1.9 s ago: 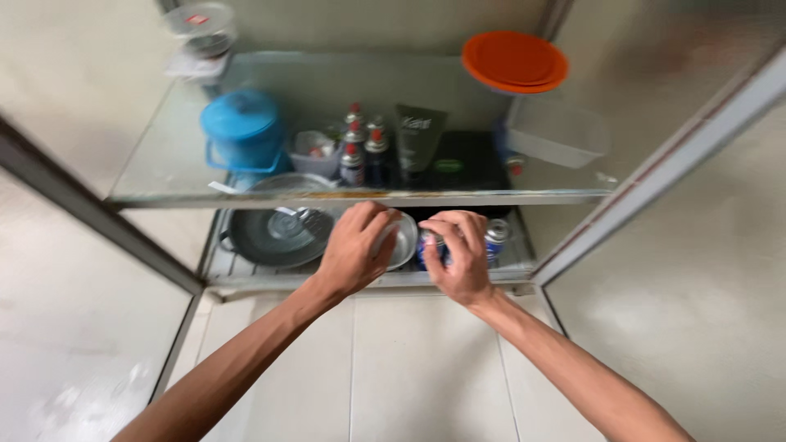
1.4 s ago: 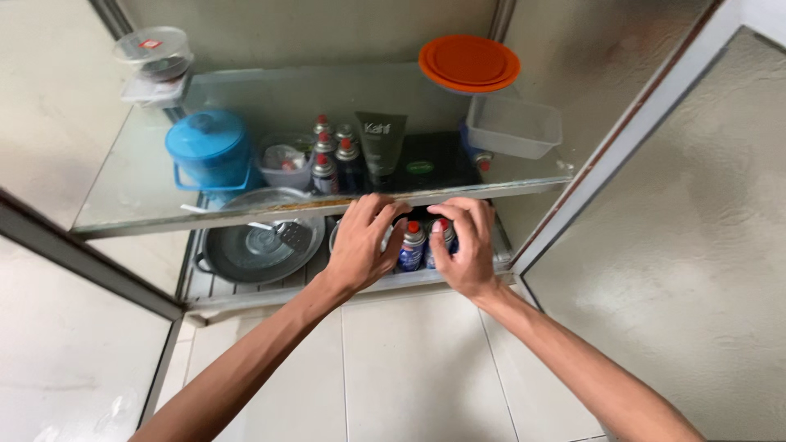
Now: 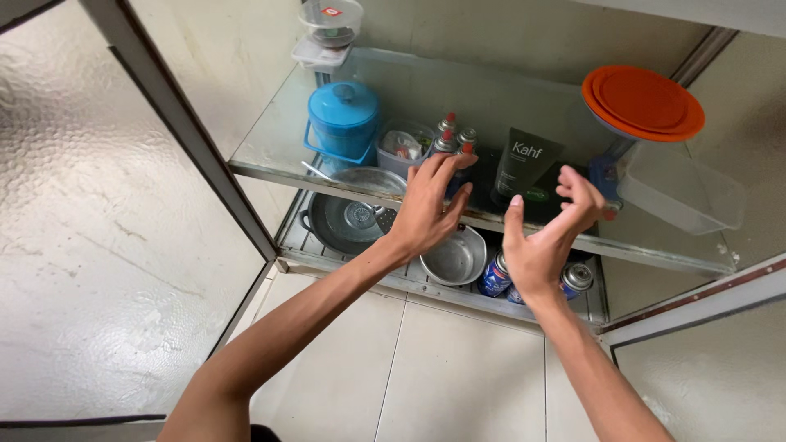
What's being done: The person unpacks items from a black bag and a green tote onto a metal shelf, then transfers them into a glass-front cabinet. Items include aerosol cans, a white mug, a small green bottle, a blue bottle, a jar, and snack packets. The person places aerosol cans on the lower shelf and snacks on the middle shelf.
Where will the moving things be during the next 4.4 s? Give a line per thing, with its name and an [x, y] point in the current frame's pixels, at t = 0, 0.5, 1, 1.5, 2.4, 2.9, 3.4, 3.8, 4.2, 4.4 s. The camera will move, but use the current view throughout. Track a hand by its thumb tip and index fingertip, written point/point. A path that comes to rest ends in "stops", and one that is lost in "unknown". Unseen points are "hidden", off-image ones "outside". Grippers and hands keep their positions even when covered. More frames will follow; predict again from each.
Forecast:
brown and red noodle packet with yellow edges: hidden hidden outside outside outside outside outside [517, 33] [449, 164] [440, 174]
left hand: [467, 189]/[473, 159] [453, 178]/[461, 149] [519, 105]/[537, 52] [508, 27]/outside outside outside outside [461, 64]/[448, 45] [422, 163]/[424, 155] [419, 173]/[420, 164]
right hand: [516, 204]/[566, 171] [501, 180]/[516, 145] [543, 106]/[573, 44] [603, 13]/outside outside outside outside [504, 102]/[512, 41] [449, 183]/[443, 158] [444, 186]/[438, 164]

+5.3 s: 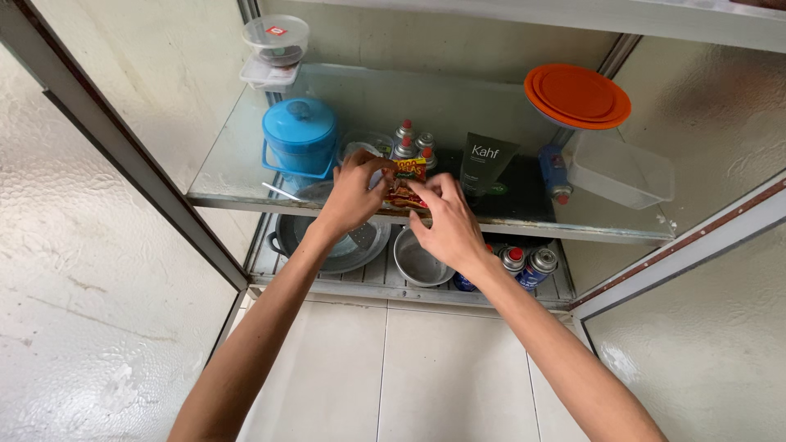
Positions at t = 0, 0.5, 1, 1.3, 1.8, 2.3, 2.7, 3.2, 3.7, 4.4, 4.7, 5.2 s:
brown and red noodle packet with yellow edges: [407, 184] [400, 186] [401, 185] [400, 186] [401, 184] [400, 182] [393, 180] [393, 170] [399, 157] stops
left hand: [386, 180]/[391, 168] [378, 205]/[395, 165] [385, 203]/[399, 171] [379, 207]/[396, 166] [377, 201]/[387, 168] [367, 202]/[369, 172] [369, 191]/[382, 166] [378, 193]/[387, 160] [342, 148]/[349, 122] outside outside outside
right hand: [414, 216]/[413, 186] [413, 209]/[412, 200] [408, 211]/[410, 180] [408, 216]/[411, 176] [408, 217]/[410, 180] [407, 212]/[415, 169] [402, 208]/[401, 179] [392, 200]/[394, 174] [399, 174]/[391, 155] outside outside outside

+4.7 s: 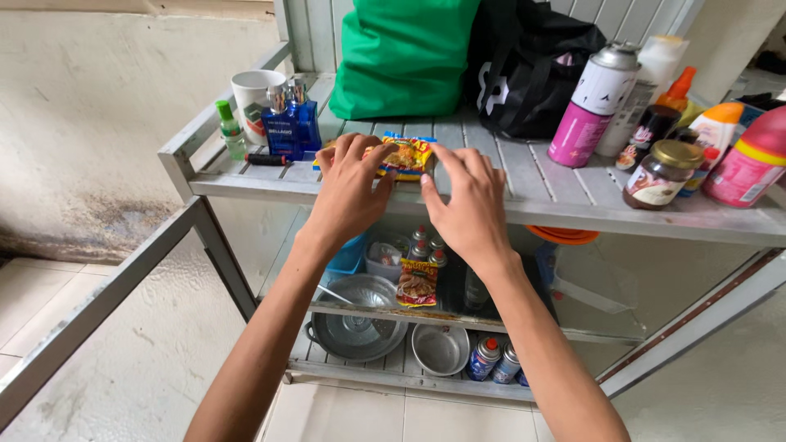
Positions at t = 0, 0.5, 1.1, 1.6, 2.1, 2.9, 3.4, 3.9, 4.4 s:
yellow Migelas noodle packet with blue edges: [405, 157] [410, 161] [421, 154] [426, 205] [404, 262] [387, 278] [388, 281] stops
left hand: [393, 177]/[394, 147] [395, 179]/[400, 164] [408, 187]/[409, 183] [402, 259]/[412, 251] [383, 300]/[390, 296] [372, 301]/[377, 296] [382, 296]/[392, 273] [395, 311]/[391, 273] [384, 298]/[388, 269]
right hand: [424, 179]/[435, 144] [422, 183]/[427, 172] [441, 190]/[448, 188] [436, 269]/[444, 263] [411, 312]/[416, 305] [397, 308]/[399, 304] [416, 296]/[423, 272] [412, 309]/[422, 273] [412, 304]/[416, 274]

